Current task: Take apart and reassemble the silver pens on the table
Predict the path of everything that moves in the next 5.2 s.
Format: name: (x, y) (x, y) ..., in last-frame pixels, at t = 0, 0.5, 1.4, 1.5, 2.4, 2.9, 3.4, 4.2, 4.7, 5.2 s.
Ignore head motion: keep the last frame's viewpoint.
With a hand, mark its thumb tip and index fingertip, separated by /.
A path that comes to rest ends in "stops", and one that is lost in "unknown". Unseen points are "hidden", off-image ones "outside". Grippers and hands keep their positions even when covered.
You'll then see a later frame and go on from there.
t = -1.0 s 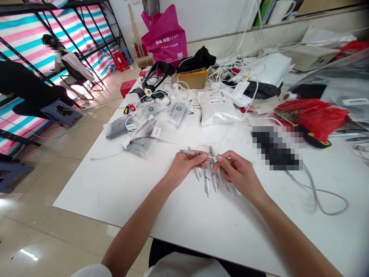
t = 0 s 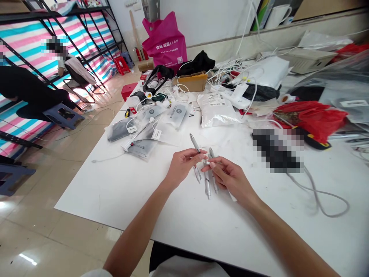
silver pen with grey grip: (202, 155) (209, 159) (214, 164) (215, 164) (216, 163) (195, 148) (192, 147) (205, 158) stops
left hand: (204, 155)/(206, 156) (212, 163)/(211, 171) (218, 169)/(219, 175) (221, 172)/(222, 177) (220, 172)/(223, 174) (199, 150)/(203, 153) (194, 148)/(200, 148) (206, 154)/(210, 157) stops
right hand: (211, 163)/(208, 165) (215, 161)/(213, 162) (218, 160)/(215, 156) (217, 162)/(214, 164) (215, 163)/(216, 168) (226, 158)/(229, 145) (234, 151)/(229, 151) (211, 171)/(205, 168) (213, 170)/(208, 166) (214, 170)/(209, 166)

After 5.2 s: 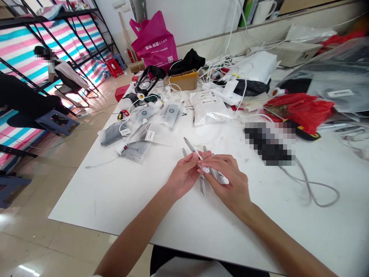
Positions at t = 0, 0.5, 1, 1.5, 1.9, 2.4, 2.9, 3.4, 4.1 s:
left hand: (199, 153)/(204, 156) (200, 156)/(203, 157) (194, 151)/(200, 154) (198, 154)/(205, 157) (200, 155)/(209, 158) (200, 155)/(207, 159) (195, 152)/(200, 154) (191, 151)/(197, 152) (200, 155)/(207, 159)

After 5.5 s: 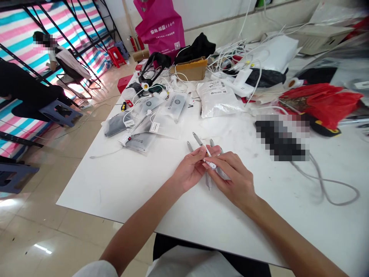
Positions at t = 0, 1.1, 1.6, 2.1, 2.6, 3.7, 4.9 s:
silver pen with grey grip: (207, 152) (209, 153) (209, 153) (209, 153) (210, 153) (210, 153) (200, 148)
left hand: (208, 147)/(213, 150) (209, 148)/(212, 154) (208, 146)/(214, 151) (210, 147)/(215, 151) (212, 148)/(216, 153) (209, 147)/(216, 153) (190, 138)/(193, 138)

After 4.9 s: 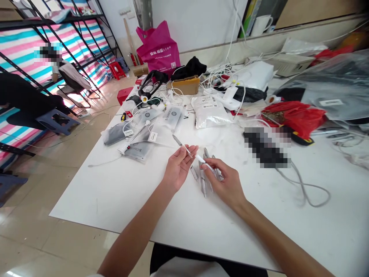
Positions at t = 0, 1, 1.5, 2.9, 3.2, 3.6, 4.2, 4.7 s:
silver pen with grey grip: (195, 155) (199, 153) (193, 155) (203, 155) (201, 158) stops
left hand: (185, 147)/(188, 147) (198, 152)/(204, 152) (179, 143)/(183, 144) (203, 155)/(207, 149) (202, 156)/(204, 156) (202, 157)/(205, 157) (202, 158)/(205, 157) (201, 157)/(201, 154)
right hand: (204, 166)/(203, 162) (203, 167)/(202, 163) (202, 168)/(202, 165) (204, 166)/(202, 162) (203, 167)/(201, 165) (207, 162)/(203, 166) (203, 165)/(205, 170) (205, 163)/(203, 169)

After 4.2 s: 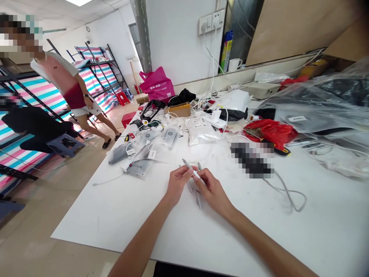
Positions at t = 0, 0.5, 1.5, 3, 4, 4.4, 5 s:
silver pen with grey grip: (194, 172) (193, 172) (193, 173) (188, 176) (185, 180) (194, 170) (217, 160)
left hand: (193, 170)/(197, 170) (192, 170)/(193, 168) (191, 169)/(197, 170) (183, 165)/(189, 169) (183, 165)/(194, 166) (179, 161)/(186, 163) (195, 174)/(197, 172)
right hand: (195, 177)/(198, 182) (197, 175)/(196, 181) (196, 177)/(193, 184) (191, 185)/(189, 184) (190, 201)/(182, 192) (189, 198)/(187, 180) (215, 178)/(215, 172)

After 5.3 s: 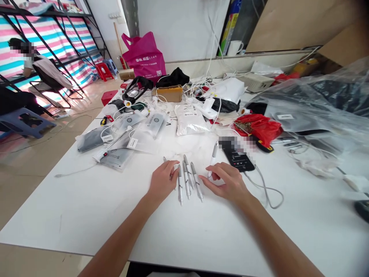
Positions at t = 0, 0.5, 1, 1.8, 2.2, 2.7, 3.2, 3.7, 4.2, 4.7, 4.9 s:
silver pen with grey grip: (213, 159) (200, 171) (203, 176) stops
silver pen with grey grip: hidden hidden hidden (212, 180) (210, 163) (214, 159) (192, 176) (192, 173) (188, 172) (190, 169) (198, 165)
silver pen with grey grip: (169, 169) (168, 173) (169, 173) (173, 166) (185, 178) hidden hidden hidden hidden hidden hidden
silver pen with grey grip: (180, 186) (180, 186) (180, 186) (180, 186) (181, 188) (177, 179) (175, 184) stops
silver pen with grey grip: (197, 182) (197, 182) (197, 182) (197, 182) (196, 181) (187, 178) stops
left hand: (177, 169)/(180, 165) (170, 167)/(169, 159) (169, 167)/(166, 160) (172, 163)/(173, 160) (195, 184)/(200, 173) (194, 190)/(195, 174) (183, 169)/(186, 171) (187, 176)/(184, 159) (185, 169)/(181, 173) (171, 158)/(173, 161) (157, 151)/(162, 150)
right hand: (203, 177)/(207, 173) (201, 184)/(205, 182) (206, 187)/(206, 186) (202, 178)/(202, 176) (209, 167)/(207, 165) (215, 164)/(213, 161) (194, 180)/(191, 187) (196, 179)/(191, 175) (194, 179)/(190, 175) (198, 175)/(195, 174) (202, 173)/(203, 176)

